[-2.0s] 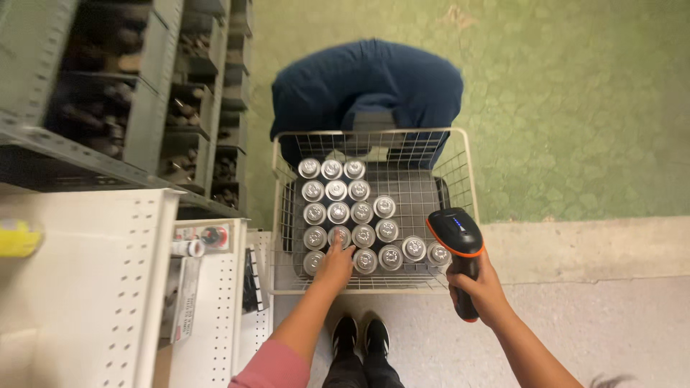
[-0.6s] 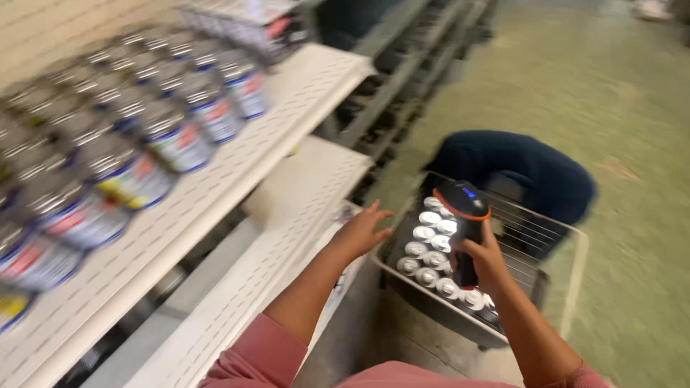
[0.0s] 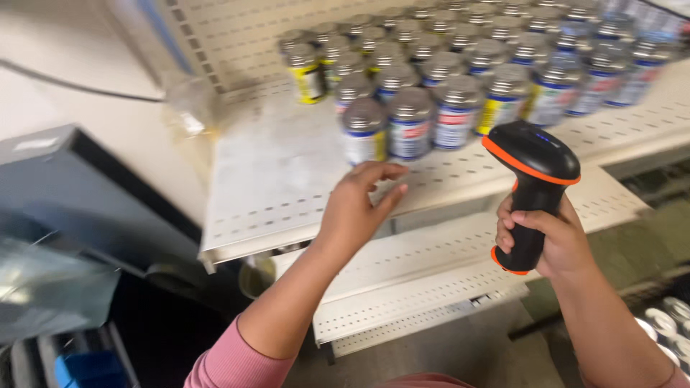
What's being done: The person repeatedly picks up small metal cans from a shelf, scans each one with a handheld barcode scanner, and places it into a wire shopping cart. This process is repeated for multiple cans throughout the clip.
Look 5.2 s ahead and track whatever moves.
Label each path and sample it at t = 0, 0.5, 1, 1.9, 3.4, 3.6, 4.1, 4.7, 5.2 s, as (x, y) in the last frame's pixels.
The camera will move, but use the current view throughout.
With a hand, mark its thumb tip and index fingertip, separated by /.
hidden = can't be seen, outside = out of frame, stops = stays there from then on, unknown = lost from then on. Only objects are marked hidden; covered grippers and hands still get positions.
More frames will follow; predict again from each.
black and orange barcode scanner: (533, 178) (425, 113) (446, 109) (419, 119) (400, 148) (402, 151) (411, 150) outside outside
small can with black and yellow label: (306, 73) (306, 73) (301, 85) (275, 88) (309, 76) (315, 77) (321, 80) (596, 92) outside
left hand: (403, 187)/(404, 171) (290, 83)/(296, 45) (315, 83)/(292, 60) (281, 84)/(251, 76) (301, 76)/(284, 81) (306, 75)/(290, 82) (313, 80)/(294, 84) (567, 107)/(524, 74) outside
right hand: (516, 217)/(514, 200) (423, 150)/(414, 144) (438, 150)/(437, 151) (416, 163)/(411, 153) (392, 195)/(394, 162) (399, 203)/(399, 171) (403, 203)/(404, 178) (678, 256)/outside outside

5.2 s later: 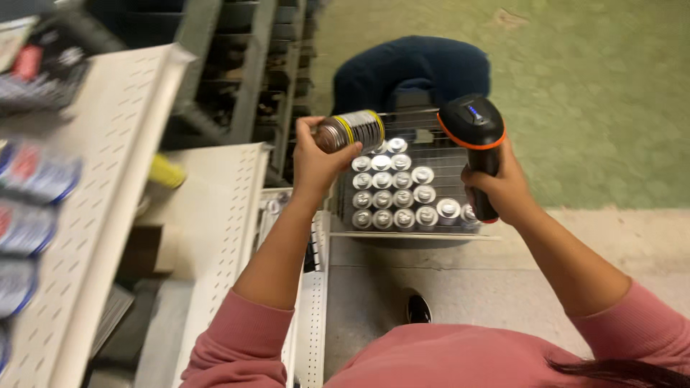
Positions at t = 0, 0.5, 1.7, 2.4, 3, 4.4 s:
black and orange barcode scanner: (475, 140) (486, 192) (476, 210) (472, 204) (483, 164) outside
small can with black and yellow label: (351, 133) (421, 133) (422, 156) (420, 150) (420, 150) hidden
left hand: (365, 147)/(324, 121) (421, 163)/(405, 138) (419, 181)/(423, 158) (414, 193)/(417, 186) (399, 167)/(397, 153) outside
right hand: (463, 177)/(478, 134) (473, 213)/(485, 193) (466, 228)/(479, 207) (464, 224)/(476, 201) (474, 191)/(482, 168) outside/(8, 387)

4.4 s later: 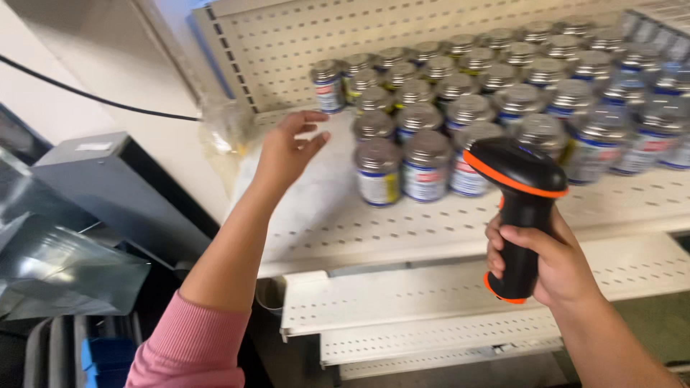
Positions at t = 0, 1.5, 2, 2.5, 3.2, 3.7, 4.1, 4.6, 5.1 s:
black and orange barcode scanner: (520, 196) (417, 168) (410, 182) (403, 186) (402, 179) (594, 179) outside outside outside
can with blue, white and red label: (328, 86) (302, 106) (308, 112) (307, 110) (303, 116) (395, 101) outside outside outside
left hand: (326, 135)/(325, 121) (313, 131)/(281, 100) (318, 134)/(284, 105) (319, 133)/(285, 101) (314, 137)/(282, 108) (396, 128)/(370, 82) outside outside outside
right hand: (504, 231)/(500, 206) (399, 218)/(404, 213) (398, 232)/(401, 217) (396, 235)/(400, 209) (394, 229)/(398, 207) (545, 232)/(551, 230) outside outside outside

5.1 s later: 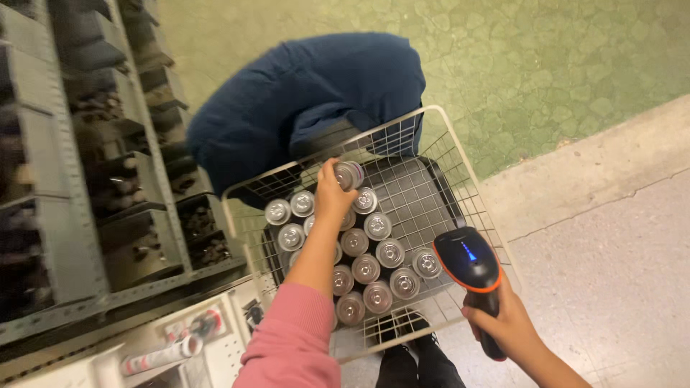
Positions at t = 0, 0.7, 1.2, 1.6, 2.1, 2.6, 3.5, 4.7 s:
black and orange barcode scanner: (471, 274) (464, 271) (464, 279) (475, 282) (489, 291) (515, 301) outside hidden
left hand: (355, 193)/(338, 163) (364, 192)/(350, 168) (369, 197)/(356, 173) (360, 212)/(342, 191) (359, 228)/(342, 201) (351, 239)/(331, 208) outside unknown
right hand: (465, 311)/(475, 258) (456, 307)/(463, 274) (459, 316)/(462, 276) (473, 324)/(475, 272) (489, 349)/(480, 279) (520, 365)/(505, 299) outside unknown

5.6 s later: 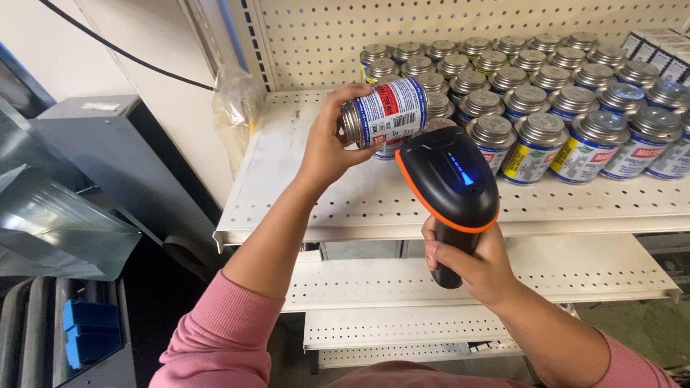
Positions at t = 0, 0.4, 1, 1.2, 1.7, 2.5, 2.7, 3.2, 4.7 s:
black and orange barcode scanner: (451, 194) (454, 200) (464, 207) (463, 209) (453, 217) (537, 223) (633, 276) outside outside
can with blue, white and red label: (385, 112) (388, 114) (389, 124) (392, 125) (391, 127) (403, 110) (482, 139) outside outside
left hand: (379, 143)/(361, 90) (380, 144)/(368, 93) (384, 151)/(374, 106) (385, 153)/(376, 106) (386, 154)/(376, 107) (411, 143)/(372, 85) (481, 180)/(445, 102) outside outside
right hand: (424, 243)/(428, 247) (429, 253)/(433, 257) (441, 254)/(446, 255) (440, 256)/(445, 254) (434, 262)/(439, 260) (493, 264)/(492, 257) (569, 301)/(579, 298) outside outside

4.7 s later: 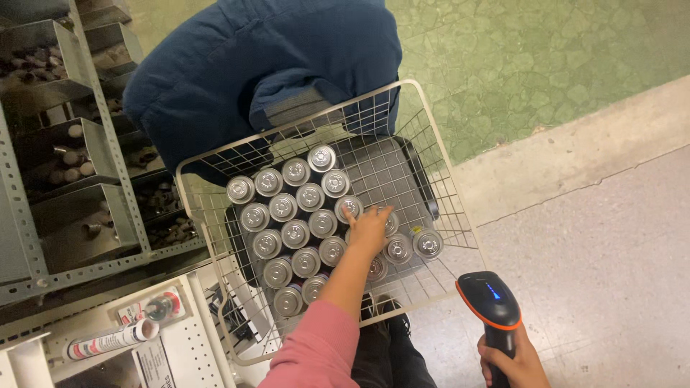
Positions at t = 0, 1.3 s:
black and orange barcode scanner: (492, 313) (475, 308)
left hand: (388, 241)/(392, 208) (402, 255)/(396, 213)
right hand: (481, 350)/(489, 322) (469, 348)/(477, 303)

